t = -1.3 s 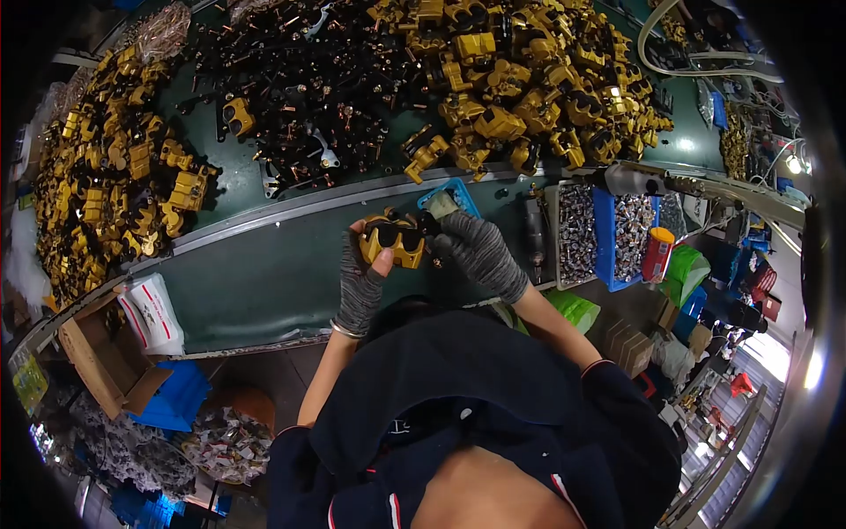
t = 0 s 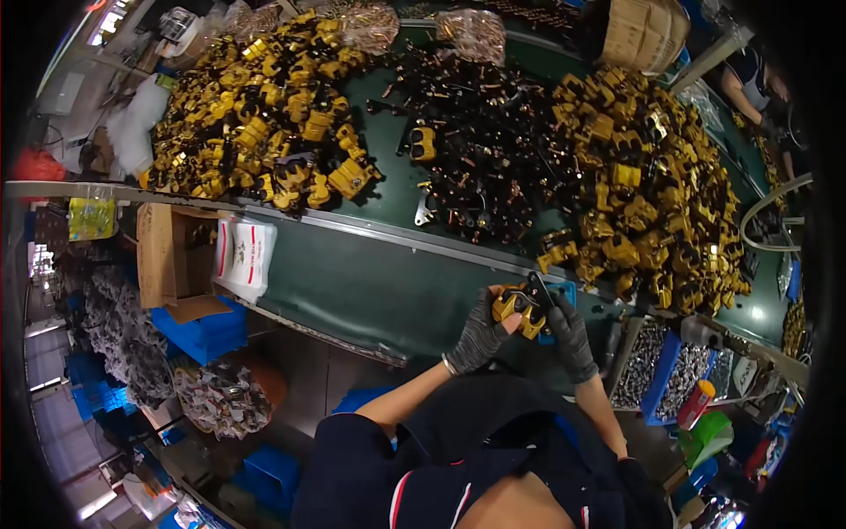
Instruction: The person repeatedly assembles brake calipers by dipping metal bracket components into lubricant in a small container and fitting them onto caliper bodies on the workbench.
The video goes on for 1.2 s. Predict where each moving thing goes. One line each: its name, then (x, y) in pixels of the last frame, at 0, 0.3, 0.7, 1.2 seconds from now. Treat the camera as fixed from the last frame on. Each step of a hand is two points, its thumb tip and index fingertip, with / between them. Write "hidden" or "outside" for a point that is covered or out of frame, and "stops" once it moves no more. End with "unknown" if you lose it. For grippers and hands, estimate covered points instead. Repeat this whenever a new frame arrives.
gold brake caliper with black bracket: (521, 309) (507, 300) (486, 282) (428, 220)
left hand: (520, 319)/(506, 289) (503, 307)/(506, 285) (473, 270)/(478, 267) (403, 191)/(425, 194)
right hand: (547, 312)/(544, 302) (533, 312)/(530, 295) (500, 295)/(505, 269) (506, 283)/(524, 234)

